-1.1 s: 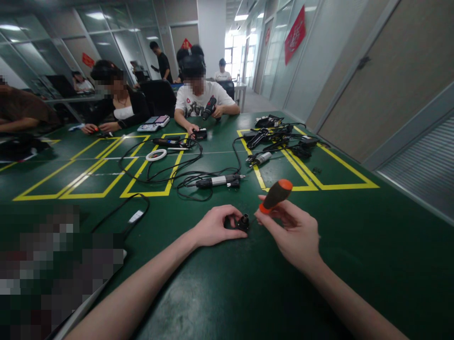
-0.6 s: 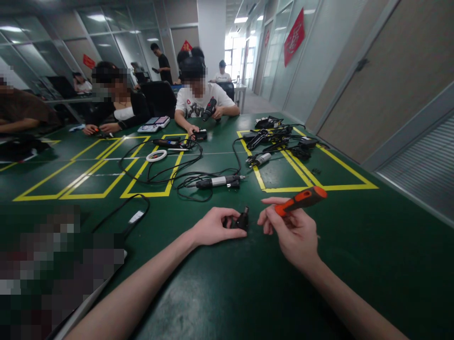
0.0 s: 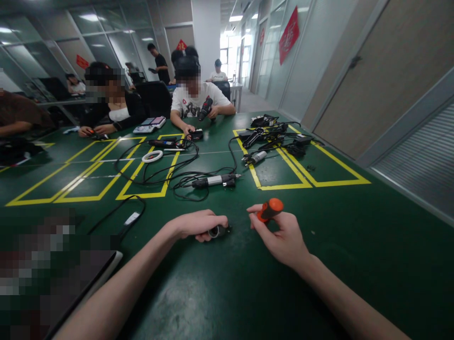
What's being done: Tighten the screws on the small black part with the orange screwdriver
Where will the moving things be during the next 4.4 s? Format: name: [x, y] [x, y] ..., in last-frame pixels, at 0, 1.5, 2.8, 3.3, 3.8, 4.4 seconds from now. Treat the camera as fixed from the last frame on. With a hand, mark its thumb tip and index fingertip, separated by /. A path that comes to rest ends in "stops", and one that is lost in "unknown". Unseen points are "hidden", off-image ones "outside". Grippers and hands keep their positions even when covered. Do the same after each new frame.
orange and black screwdriver: [264, 215] [275, 200] [259, 202] [257, 193] [253, 193] [249, 194]
small black part: [221, 230] [229, 210] [236, 211] [238, 213] stops
left hand: [230, 226]/[217, 232] [232, 220]/[231, 209] [235, 224]/[232, 215] [237, 224]/[235, 215] [237, 223]/[234, 218] [237, 223]/[237, 212]
right hand: [252, 215]/[247, 214] [258, 201]/[262, 191] [243, 210]/[242, 210] [244, 206]/[242, 207] [242, 208]/[240, 206] [243, 208]/[238, 212]

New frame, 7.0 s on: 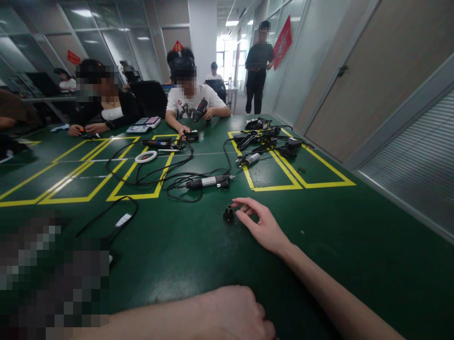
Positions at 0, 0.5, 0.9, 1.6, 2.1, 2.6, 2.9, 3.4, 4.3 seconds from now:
orange and black screwdriver: hidden [212, 176] [213, 185] [217, 186] [220, 189] [225, 187] [221, 188] [224, 181] [227, 182]
left hand: outside [223, 176]/[217, 179] [222, 186]/[217, 185] [226, 190]/[219, 173] [221, 193]/[230, 159] [227, 187]/[238, 170] [228, 188]/[221, 185] [233, 184]/[246, 170] [251, 185]/[241, 175]
right hand: [236, 212]/[229, 204] [231, 224]/[224, 211] [230, 222]/[224, 211] [230, 222]/[225, 211] [229, 222]/[225, 210] [229, 222]/[225, 210] [228, 222]/[225, 210] [231, 220]/[223, 202] [230, 219]/[222, 208]

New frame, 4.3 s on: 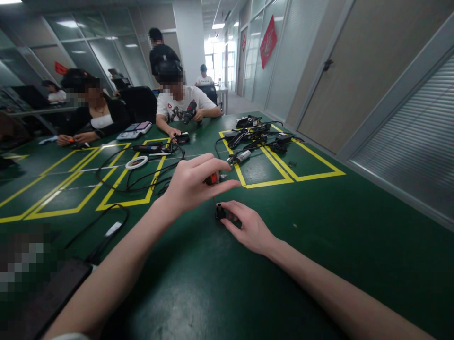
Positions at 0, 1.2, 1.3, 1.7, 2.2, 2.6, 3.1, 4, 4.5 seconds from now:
left hand: [237, 183]/[228, 173] [222, 180]/[231, 170] [226, 183]/[228, 172] [216, 180]/[220, 179] [222, 180]/[226, 177] [220, 179]/[233, 176] stops
right hand: [224, 219]/[215, 208] [230, 226]/[224, 218] [228, 227]/[225, 217] [229, 226]/[228, 223] [230, 223]/[229, 225] [233, 218]/[230, 221] [227, 221]/[218, 208] [225, 222]/[219, 212] [225, 221]/[219, 212]

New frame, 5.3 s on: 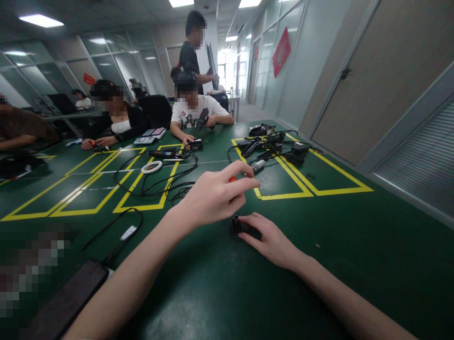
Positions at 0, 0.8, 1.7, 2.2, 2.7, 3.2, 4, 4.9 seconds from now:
orange and black screwdriver: [233, 189] [233, 193] [231, 201] [232, 198] stops
left hand: [240, 190]/[256, 187] [237, 201]/[257, 191] [240, 195]/[255, 190] stops

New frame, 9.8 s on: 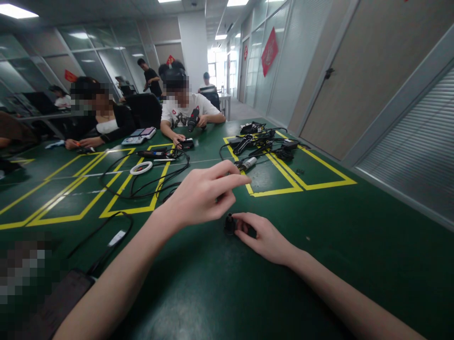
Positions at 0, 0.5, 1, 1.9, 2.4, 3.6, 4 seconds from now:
orange and black screwdriver: [221, 197] [223, 197] [223, 196] [224, 199] [224, 197] [227, 187] [227, 189]

